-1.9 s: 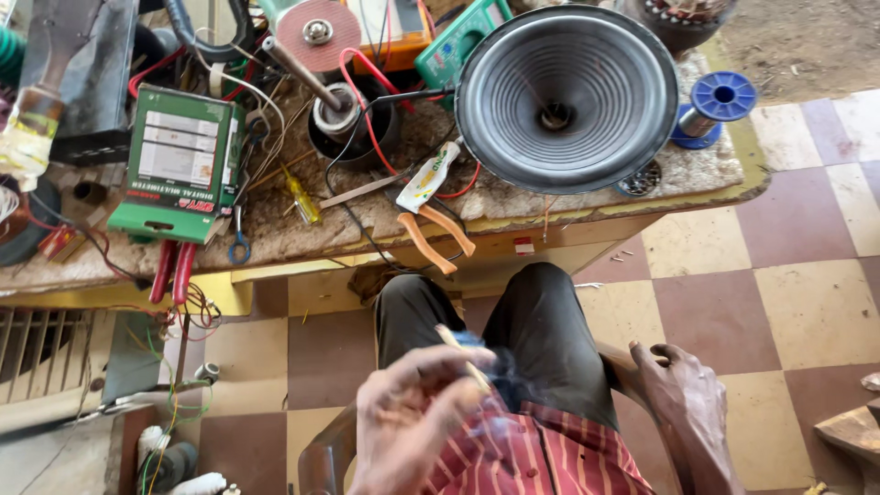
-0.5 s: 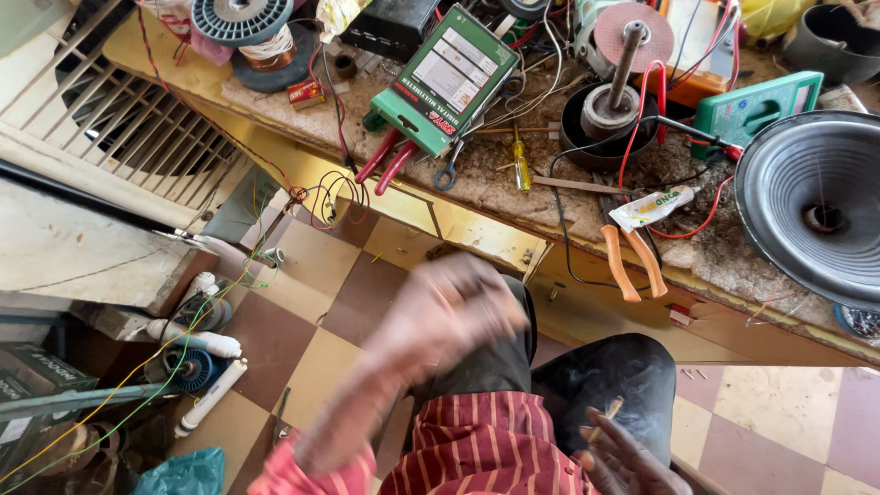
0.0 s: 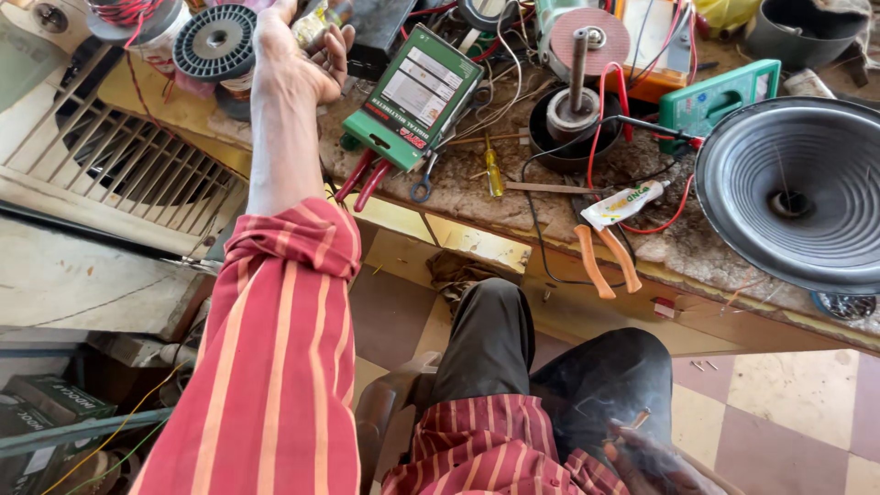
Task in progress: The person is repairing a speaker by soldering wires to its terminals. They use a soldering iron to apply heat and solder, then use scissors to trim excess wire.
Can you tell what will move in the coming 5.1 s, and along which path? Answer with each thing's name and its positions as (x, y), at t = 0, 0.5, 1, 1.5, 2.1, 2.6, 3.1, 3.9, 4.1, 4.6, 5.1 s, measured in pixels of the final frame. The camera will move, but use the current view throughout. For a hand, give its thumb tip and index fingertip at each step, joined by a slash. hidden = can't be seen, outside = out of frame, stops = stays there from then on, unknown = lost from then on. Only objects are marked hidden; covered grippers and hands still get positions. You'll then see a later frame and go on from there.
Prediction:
soldering iron with taped wooden handle: (314, 25) (317, 13) outside (308, 142) (324, 295) (475, 358) (487, 350) (491, 351) (493, 350) (495, 351) (511, 348)
small round tin of soldering flux: (844, 304) (844, 304) (844, 304) (844, 304) (844, 304) (711, 370) (722, 344) stops
thin hand-rolled cigarette: (635, 425) (645, 443) hidden hidden hidden hidden hidden hidden hidden hidden hidden
left hand: outside/(354, 7) outside/(353, 14) outside unknown
right hand: (622, 449)/(626, 432) (627, 481)/(641, 452) outside outside (793, 312)/(865, 292) (688, 391)/(735, 346) (701, 366)/(736, 319) (706, 368)/(746, 314) stops

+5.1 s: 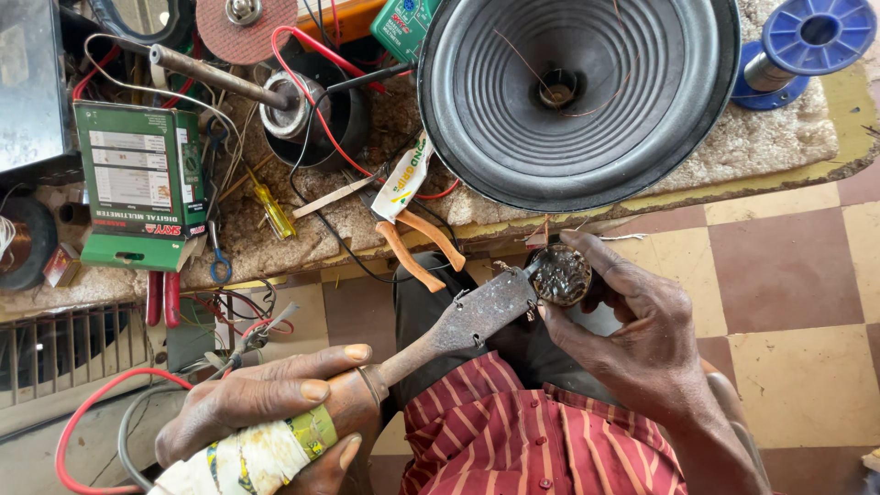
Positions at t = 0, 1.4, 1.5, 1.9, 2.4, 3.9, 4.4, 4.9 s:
soldering iron with taped wooden handle: (377, 380) (372, 382) (370, 383) (371, 383) (371, 382) (373, 344) (386, 334) (383, 328)
small round tin of soldering flux: (560, 275) (559, 278) (558, 278) (557, 279) (559, 275) (554, 233) stops
left hand: (318, 423)/(316, 374) (339, 439)/(300, 385) (338, 441)/(299, 387) (337, 443)/(302, 394) (337, 439)/(301, 390) (331, 413)/(301, 360) (342, 398)/(321, 342) (343, 390)/(320, 338)
right hand: (552, 313)/(570, 231) (549, 318)/(570, 235) (548, 319)/(569, 235) (546, 319)/(566, 234) (547, 315)/(563, 231) (550, 268)/(569, 255) (551, 271)/(567, 255) (552, 272)/(561, 249)

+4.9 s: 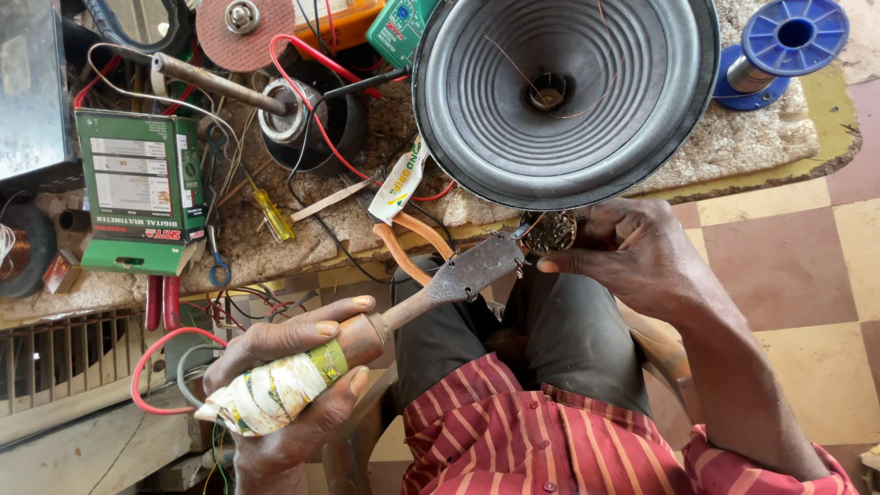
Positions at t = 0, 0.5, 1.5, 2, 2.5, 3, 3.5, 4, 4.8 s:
soldering iron with taped wooden handle: (386, 322) (389, 326) (392, 326) (370, 340) (389, 327) (398, 340) (406, 343) (388, 357) (393, 344)
left hand: (348, 383)/(325, 332) (348, 388)/(330, 332) (361, 382)/(335, 338) (331, 400)/(303, 350) (348, 391)/(328, 338) (373, 396)/(342, 359) (377, 389)/(351, 351) (356, 413)/(316, 359) (355, 399)/(321, 353)

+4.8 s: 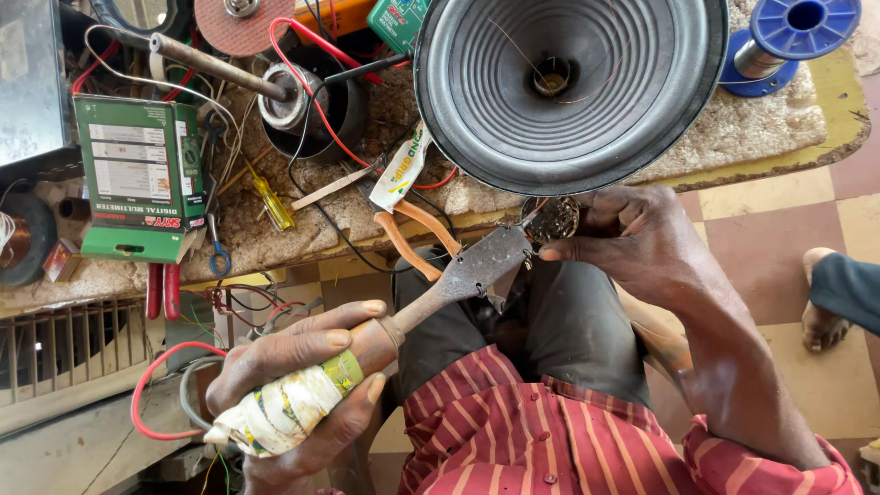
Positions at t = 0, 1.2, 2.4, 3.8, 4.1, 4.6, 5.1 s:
soldering iron with taped wooden handle: (396, 327) (400, 331) (375, 322) (382, 313) (385, 313) (386, 309) (373, 320)
small round tin of soldering flux: (550, 219) (550, 219) (577, 280) (584, 298) (583, 298) (584, 296) (657, 231)
left hand: (358, 382)/(324, 334) (364, 384)/(334, 331) (321, 358)/(322, 327) (330, 342)/(349, 317) (332, 343)/(349, 317) (334, 338)/(351, 315) (323, 346)/(333, 322)
right hand: (552, 255)/(558, 222) (551, 254)/(556, 223) (573, 314)/(591, 248) (581, 331)/(596, 268) (580, 331)/(594, 267) (581, 331)/(595, 266) (624, 259)/(673, 201)

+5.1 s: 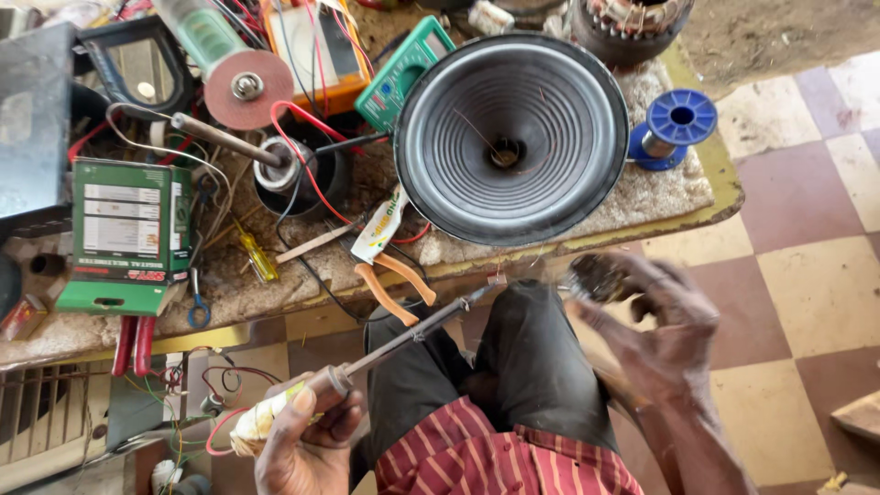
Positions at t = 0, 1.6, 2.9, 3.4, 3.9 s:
soldering iron with taped wooden handle: (349, 371) outside outside stops
small round tin of soldering flux: (595, 278) hidden (613, 187) stops
left hand: (300, 397)/(309, 374) outside outside unknown
right hand: (575, 304)/(609, 255) (526, 364)/(531, 325) (505, 356)/(518, 309) (528, 366)/(545, 317) (528, 375)/(546, 322)

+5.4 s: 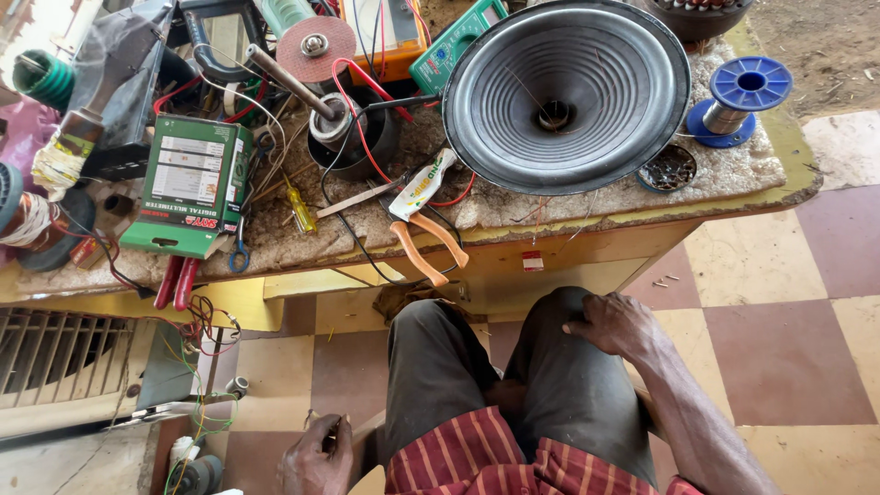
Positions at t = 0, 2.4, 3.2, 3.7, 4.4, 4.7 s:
left hand: (345, 419)/(338, 417) outside/(578, 473) (555, 265)/(555, 239) (487, 284)/(486, 268) outside/(7, 142) outside
right hand: (566, 328)/(595, 319) (549, 235)/(538, 210) (575, 249)/(563, 230) (583, 242)/(572, 225) (587, 220)/(584, 201) (587, 231)/(582, 211)

